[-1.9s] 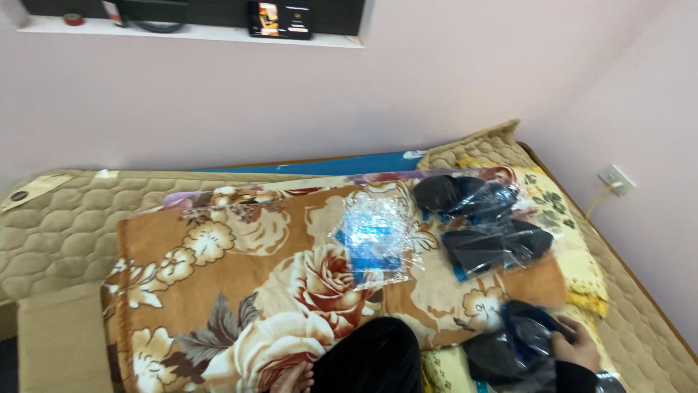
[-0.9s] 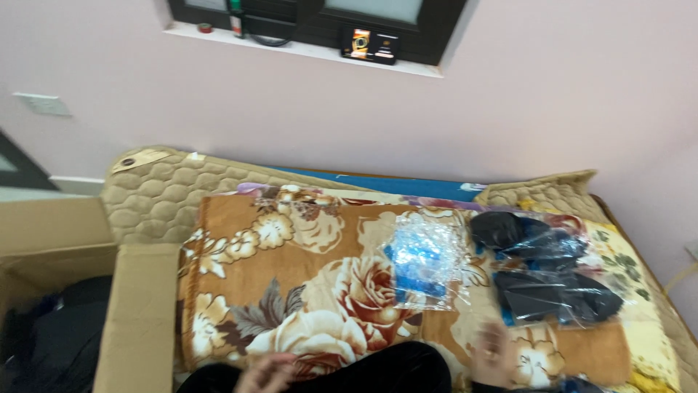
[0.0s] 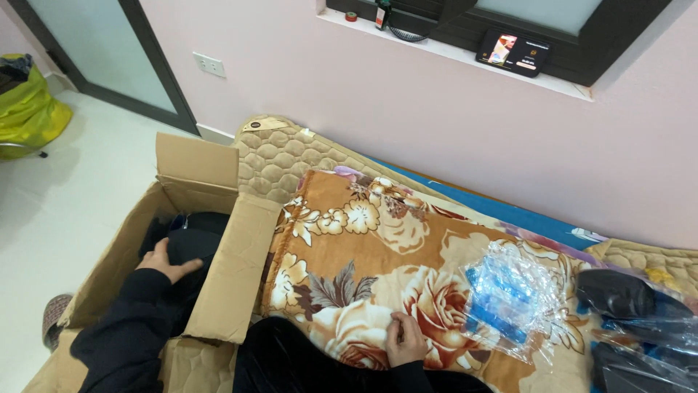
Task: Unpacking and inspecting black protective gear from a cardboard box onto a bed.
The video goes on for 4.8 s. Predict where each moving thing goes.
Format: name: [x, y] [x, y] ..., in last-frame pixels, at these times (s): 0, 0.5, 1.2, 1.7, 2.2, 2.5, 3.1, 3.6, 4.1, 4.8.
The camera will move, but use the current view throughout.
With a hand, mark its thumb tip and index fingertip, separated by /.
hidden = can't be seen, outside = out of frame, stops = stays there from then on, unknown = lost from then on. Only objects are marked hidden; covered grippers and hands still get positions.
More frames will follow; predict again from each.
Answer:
stack of black face masks: [194, 249] [201, 238] [246, 239] [399, 316] [395, 312] [391, 311] [381, 310] [373, 304] stops
left hand: [199, 261]/[165, 238] [197, 251]/[196, 232] [224, 276]/[233, 221] [383, 350]/[405, 309] [384, 331]/[399, 292] [386, 328]/[397, 308] [370, 309]/[381, 304] [369, 311]/[367, 308] [372, 313]/[374, 304] [371, 321]/[373, 312]
right hand: [399, 319]/[393, 315] [400, 322]/[394, 318] [394, 315]/[386, 310] [401, 318]/[406, 294] [394, 332]/[400, 309] [393, 330]/[395, 309] [393, 321]/[401, 293] [388, 317]/[407, 294] [389, 318]/[397, 311] [393, 315]/[414, 293]

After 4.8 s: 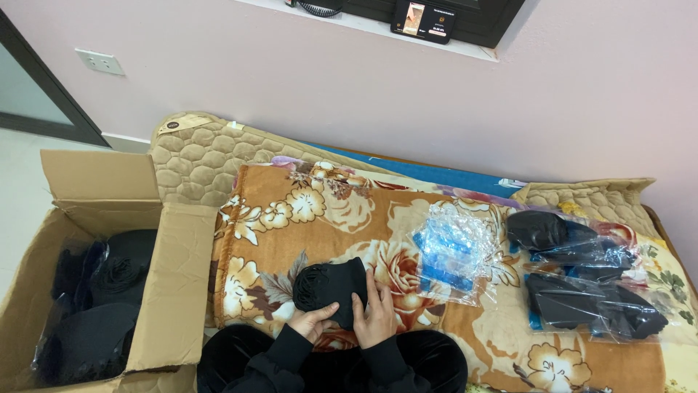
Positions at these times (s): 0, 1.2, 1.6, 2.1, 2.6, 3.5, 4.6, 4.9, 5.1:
stack of black face masks: [329, 289] [327, 291] [318, 295] [314, 293] [318, 294] [316, 294] [304, 296] stops
black face mask: hidden [352, 279] [378, 272] [372, 274] [372, 274] [372, 270] hidden hidden hidden
left hand: [336, 305]/[336, 296] [336, 306]/[338, 292] [323, 307]/[326, 298] [317, 307]/[317, 303] [321, 309]/[321, 302] [323, 306]/[324, 307] [309, 313]/[304, 295] [308, 313]/[306, 297] [309, 314]/[308, 301]
right hand: [355, 294]/[370, 269] [349, 298]/[356, 294] [388, 279]/[392, 274] [380, 277]/[392, 272] [378, 281]/[390, 269] [346, 299]/[353, 283] [385, 277]/[385, 274] [379, 280]/[388, 273] [378, 281]/[389, 271]

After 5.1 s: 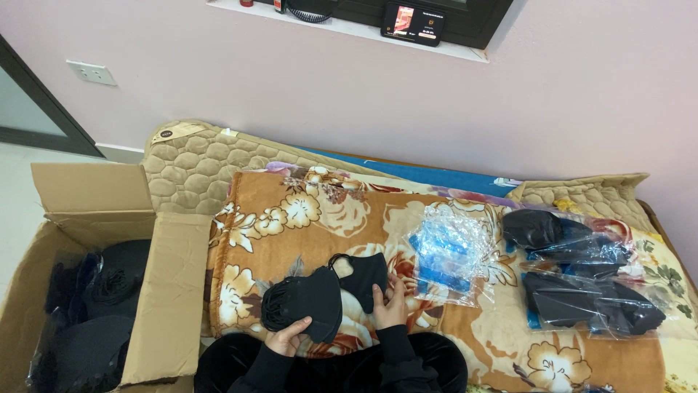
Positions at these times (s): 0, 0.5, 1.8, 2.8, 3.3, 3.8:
black face mask: hidden hidden [330, 290] [356, 286] [367, 281] [366, 281]
left hand: [307, 320]/[306, 308] [311, 320]/[306, 306] [317, 320]/[313, 308] [314, 319]/[304, 303] [312, 338]/[316, 314] [311, 330]/[311, 315]
right hand: [376, 285]/[387, 274] [374, 286]/[383, 272] [326, 319]/[330, 307] [369, 294]/[376, 303] [381, 286]/[384, 284] [377, 288]/[389, 283]

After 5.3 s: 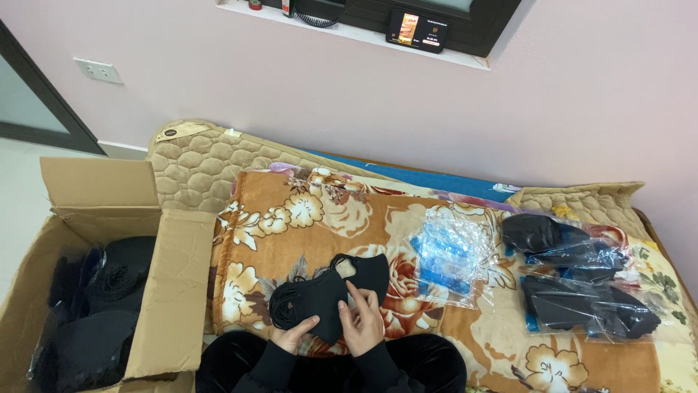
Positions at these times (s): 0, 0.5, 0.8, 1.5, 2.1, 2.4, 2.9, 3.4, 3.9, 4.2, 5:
black face mask: hidden hidden [332, 289] [333, 295] [367, 280] [365, 281] [364, 280] stops
left hand: [317, 318]/[309, 304] [317, 319]/[310, 304] [319, 318]/[308, 298] [317, 322]/[310, 306] [311, 327]/[312, 313] [312, 329]/[311, 317] [315, 333]/[314, 315] [316, 326]/[313, 312] [319, 323]/[314, 308] stops
right hand: [342, 304]/[348, 281] [332, 312]/[336, 297] [332, 315]/[334, 303] [358, 304]/[353, 297] [381, 283]/[388, 273] [379, 285]/[389, 272] [377, 285]/[385, 268] [377, 284]/[384, 267] [358, 298]/[353, 289] [341, 307]/[347, 283] [337, 313]/[339, 303]

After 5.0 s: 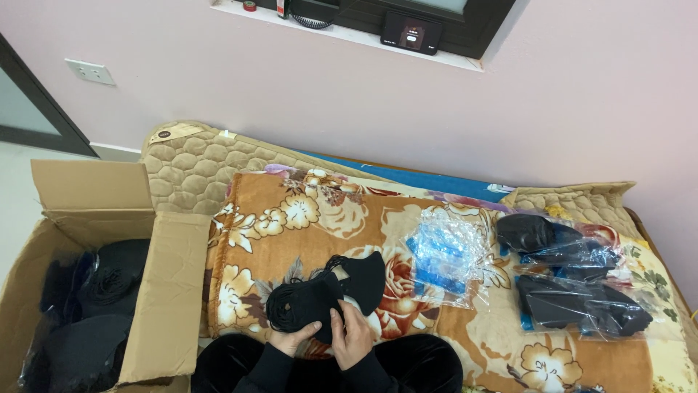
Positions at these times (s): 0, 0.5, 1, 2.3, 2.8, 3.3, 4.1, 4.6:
black face mask: [328, 289] [326, 298] [361, 278] [361, 279] [364, 276] [364, 276] [364, 276] hidden
left hand: [319, 322]/[308, 302] [313, 319]/[310, 307] [303, 327]/[304, 310] [315, 320]/[303, 302] [317, 320]/[303, 302] [316, 319]/[303, 302] [320, 322]/[309, 300] [313, 322]/[302, 303]
right hand: [334, 313]/[336, 302] [347, 308]/[345, 301] [374, 280]/[378, 275] [371, 283]/[379, 266] [364, 291]/[363, 281] [341, 305]/[344, 284] [340, 311]/[341, 302] [376, 287]/[376, 286]

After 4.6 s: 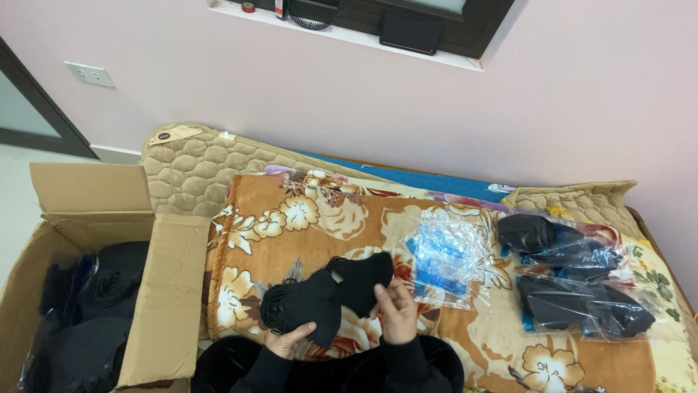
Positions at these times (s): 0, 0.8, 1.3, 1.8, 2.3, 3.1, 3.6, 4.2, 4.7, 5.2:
black face mask: hidden hidden hidden hidden hidden hidden hidden [341, 313] [361, 280] [361, 283]
left hand: [313, 323]/[301, 304] [313, 325]/[300, 305] [313, 328]/[304, 310] [314, 324]/[302, 305] [317, 324]/[304, 301] [319, 324]/[308, 302] [319, 325]/[308, 303] [297, 317]/[312, 312] [309, 328]/[305, 315] [311, 330]/[302, 309]
right hand: [375, 288]/[376, 287] [377, 284]/[385, 274] [376, 284]/[385, 269] [375, 285]/[383, 270] [371, 294]/[366, 288] [335, 316]/[342, 294] [339, 316]/[339, 306] [365, 306]/[362, 300] [377, 284]/[379, 279] [376, 285]/[384, 275]

